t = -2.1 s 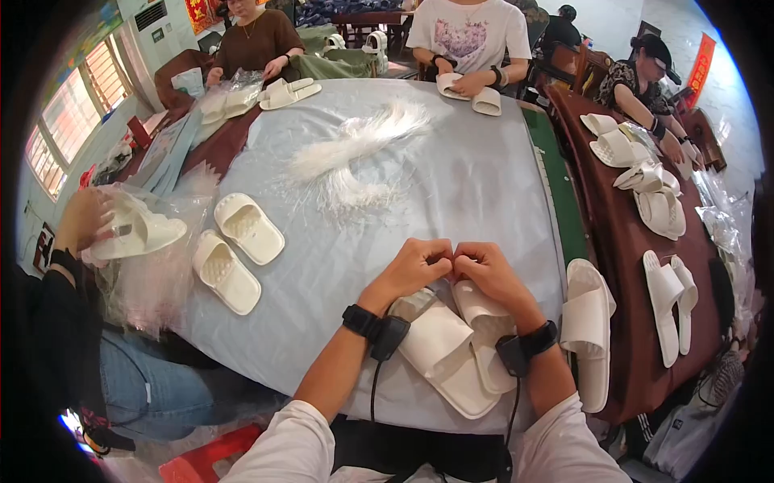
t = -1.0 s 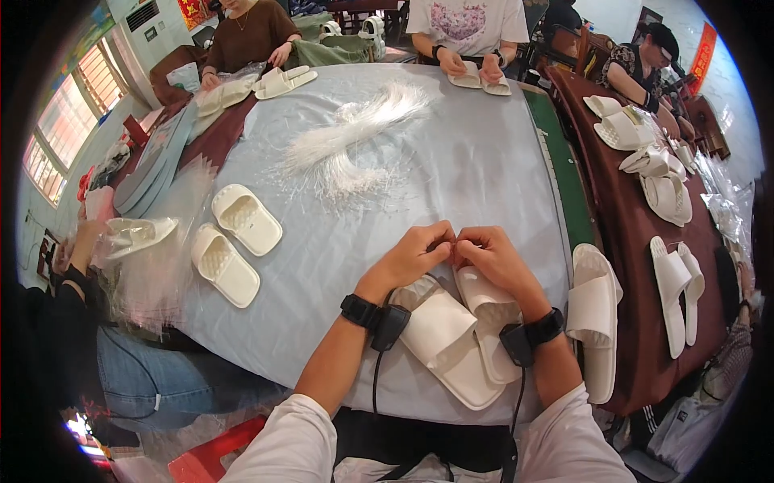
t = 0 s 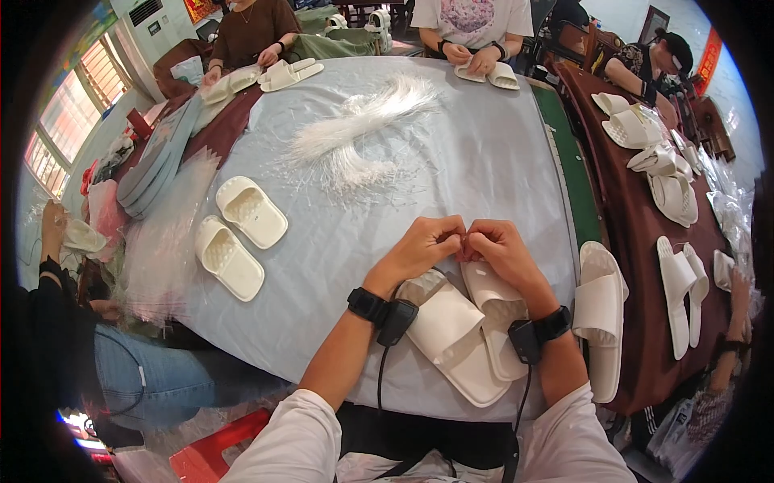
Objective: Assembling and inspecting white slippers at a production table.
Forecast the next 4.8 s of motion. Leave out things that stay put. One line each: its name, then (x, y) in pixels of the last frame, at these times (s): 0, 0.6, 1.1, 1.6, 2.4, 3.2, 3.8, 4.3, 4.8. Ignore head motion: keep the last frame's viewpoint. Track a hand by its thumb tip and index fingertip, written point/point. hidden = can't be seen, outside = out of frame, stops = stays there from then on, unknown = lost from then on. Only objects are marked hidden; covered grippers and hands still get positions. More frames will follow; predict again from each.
thin clear plastic tie: (464, 239) (463, 238) (463, 239) (464, 233) (468, 231) (469, 230) (473, 231) (475, 223) (471, 222)
left hand: (455, 240)/(460, 243) (460, 239)/(462, 243) (456, 241)/(456, 242) (461, 227)/(460, 239) (467, 228)/(466, 240) (465, 224)/(468, 237) (471, 232)/(475, 244) (472, 222)/(474, 240) (469, 216)/(465, 237)
right hand: (471, 238)/(465, 249) (468, 237)/(468, 245) (468, 242)/(467, 246) (469, 236)/(467, 245) (473, 233)/(472, 235) (469, 231)/(483, 215) (476, 231)/(500, 219) (475, 226)/(493, 221) (475, 222)/(491, 217)

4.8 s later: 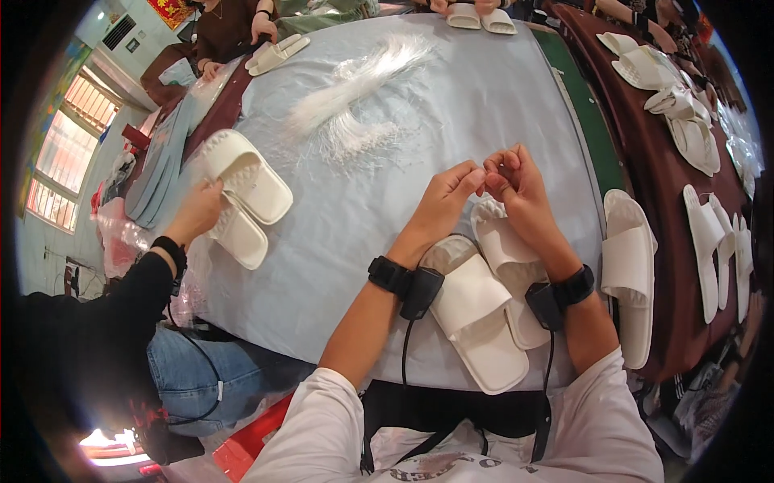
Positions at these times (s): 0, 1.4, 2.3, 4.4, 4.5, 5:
white slipper: (474, 314) (476, 334) (276, 269) (257, 260) stops
white slipper: (512, 273) (533, 292) (282, 230) stops
white slipper: hidden hidden (660, 292) (643, 253) (643, 251) (611, 275)
left hand: (481, 171)/(480, 194) (515, 268)/(501, 225) (259, 225)/(256, 200) (512, 319)/(515, 282) (554, 362)/(570, 330) (575, 345)/(579, 331)
right hand: (488, 176)/(504, 170) (541, 143)/(545, 160) (549, 214)/(564, 205) (642, 255)/(670, 224) (654, 233)/(680, 217) (631, 258)/(636, 240)

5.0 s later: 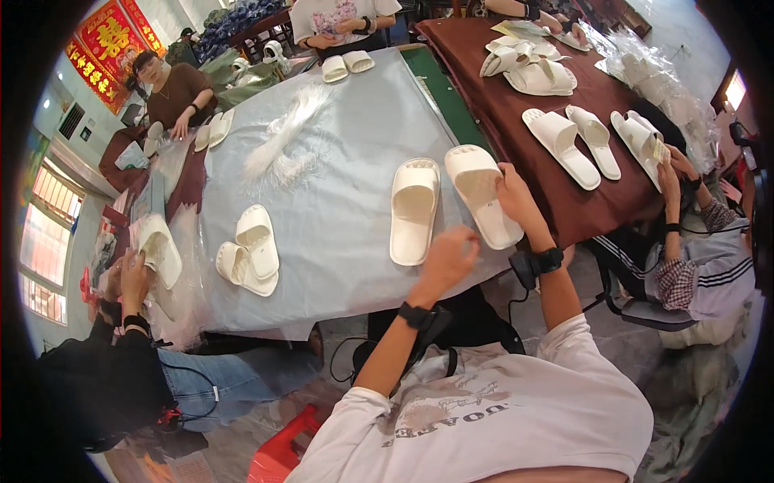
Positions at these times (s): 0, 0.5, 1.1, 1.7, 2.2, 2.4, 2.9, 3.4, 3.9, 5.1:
white slipper: (414, 211) (397, 207) (280, 226) (227, 270) (241, 285) stops
white slipper: (484, 196) (444, 200) (330, 208) (255, 246) (264, 243) stops
white slipper: (560, 146) (560, 146) (560, 146) (560, 146) (555, 143) (541, 142) (448, 175) (376, 233) (370, 233) (366, 220)
white slipper: (594, 140) (594, 140) (594, 140) (594, 140) (585, 138) (573, 138) (480, 145) (407, 198) (411, 205) (411, 205)
left hand: (474, 250)/(475, 241) (446, 222)/(442, 200) (332, 219)/(303, 209) (254, 262)/(238, 250) (291, 281)/(280, 270) (321, 282)/(313, 270) (408, 247)/(410, 227) (389, 201)/(379, 181) (396, 204)/(381, 185) (334, 176)/(330, 172)
right hand: (497, 178)/(499, 166) (463, 210)/(468, 190) (478, 206)/(474, 200) (562, 136)/(563, 129) (572, 131)/(566, 126) (563, 128)/(560, 125) (475, 165)/(468, 151) (400, 218)/(392, 204) (430, 185)/(423, 180) (384, 146)/(384, 152)

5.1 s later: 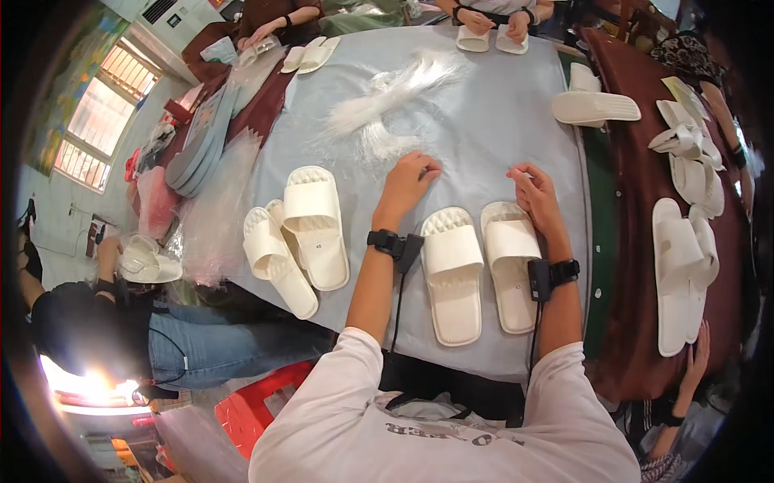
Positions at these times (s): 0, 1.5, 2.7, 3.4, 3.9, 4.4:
thin clear plastic tie: hidden hidden hidden hidden (438, 166) (474, 193)
left hand: (439, 174)/(436, 167) (477, 197)/(478, 190) (431, 166)/(433, 162) (407, 160)/(408, 147) (438, 171)/(435, 165) (465, 195)/(465, 187)
right hand: (515, 172)/(511, 178) (501, 197)/(499, 179) (594, 176)/(594, 185) (599, 176)/(597, 182) (600, 176)/(597, 182) (547, 174)/(557, 158)

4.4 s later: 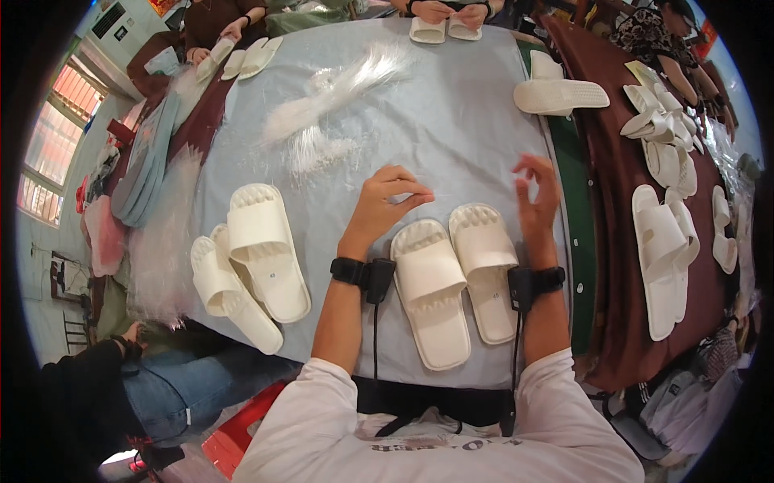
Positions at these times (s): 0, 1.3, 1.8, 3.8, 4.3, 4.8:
white slipper: (431, 292) (452, 253) (452, 238) (429, 233) (446, 229) (455, 216)
white slipper: (486, 270) (470, 182) (452, 178) (463, 151) stops
left hand: (428, 199)/(428, 190) (451, 202)/(434, 186) (428, 191)/(415, 208) (381, 167)/(378, 164) (434, 226)/(424, 204) (414, 197)/(427, 180)
right hand: (520, 169)/(530, 151) (538, 161)/(533, 166) (499, 177)/(509, 184) unknown

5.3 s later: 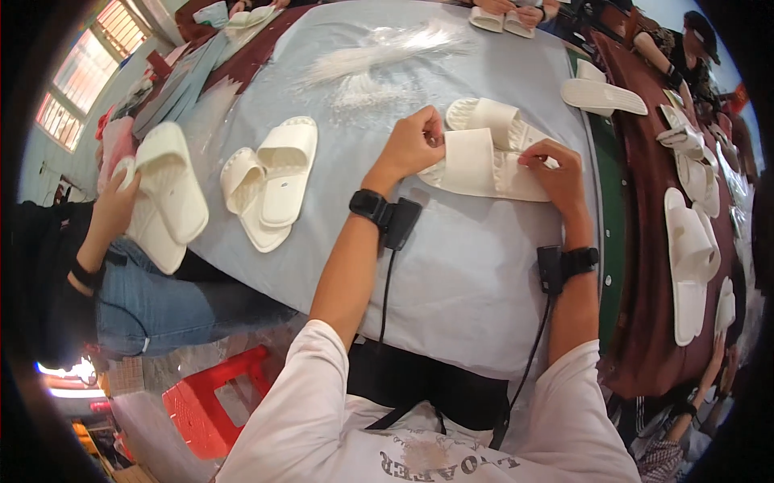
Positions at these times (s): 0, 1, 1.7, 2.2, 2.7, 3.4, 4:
white slipper: (486, 167) (499, 175) (499, 173) (496, 175) (450, 245) stops
white slipper: (498, 126) (498, 126) (498, 126) (498, 126) (498, 144) (509, 237) (509, 237)
thin clear plastic tie: hidden hidden hidden hidden (453, 122) (483, 150) (470, 136)
left hand: (450, 144)/(434, 137) (462, 159)/(469, 152) (466, 157)/(471, 153) (427, 98)/(437, 106) (443, 105)/(451, 115) (485, 139)/(488, 150) (447, 105)/(454, 113)
right hand: (526, 158)/(528, 155) (490, 165)/(490, 153) (503, 166)/(497, 153) (523, 140)/(525, 132) (516, 136)/(522, 143) (471, 160)/(474, 151) (502, 131)/(489, 137)

